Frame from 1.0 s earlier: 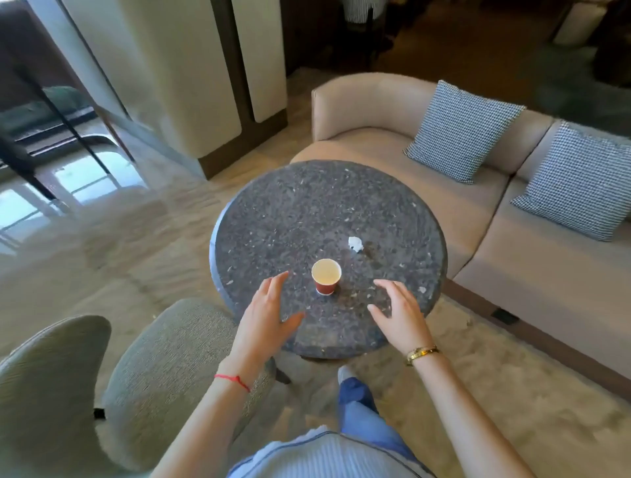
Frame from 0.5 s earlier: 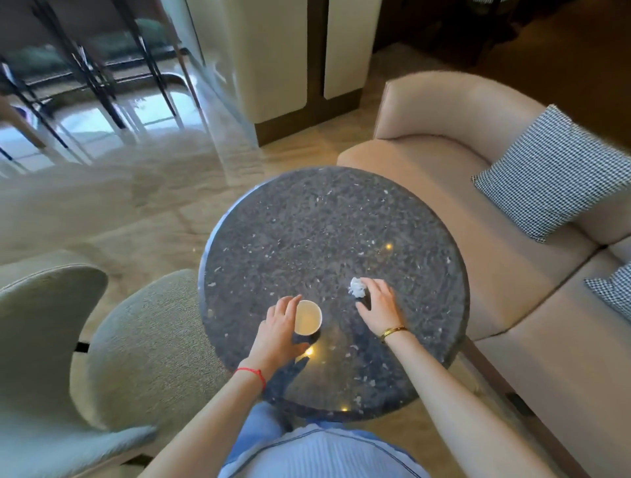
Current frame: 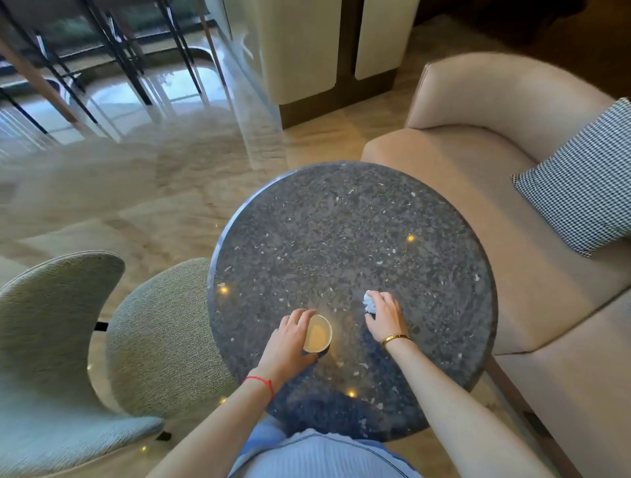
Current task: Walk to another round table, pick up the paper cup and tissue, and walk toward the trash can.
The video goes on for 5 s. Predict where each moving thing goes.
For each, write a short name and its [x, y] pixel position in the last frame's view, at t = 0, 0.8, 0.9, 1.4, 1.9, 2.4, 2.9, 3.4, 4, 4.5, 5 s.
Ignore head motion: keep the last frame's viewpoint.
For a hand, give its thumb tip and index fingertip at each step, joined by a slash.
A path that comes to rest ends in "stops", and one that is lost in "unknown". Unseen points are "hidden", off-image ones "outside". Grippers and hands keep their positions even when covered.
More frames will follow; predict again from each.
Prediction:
red paper cup: [317, 334] [301, 321] [292, 322] [206, 391] outside outside hidden hidden hidden hidden hidden
crumpled white tissue: [370, 304] [372, 317] [371, 323] [323, 343] outside outside hidden hidden hidden hidden hidden
left hand: [321, 352]/[314, 309] [308, 340]/[296, 298] [296, 343]/[284, 299] [223, 417]/[183, 375] outside unknown
right hand: [368, 313]/[368, 293] [379, 323]/[374, 314] [378, 328]/[373, 318] [329, 348]/[323, 336] outside outside unknown

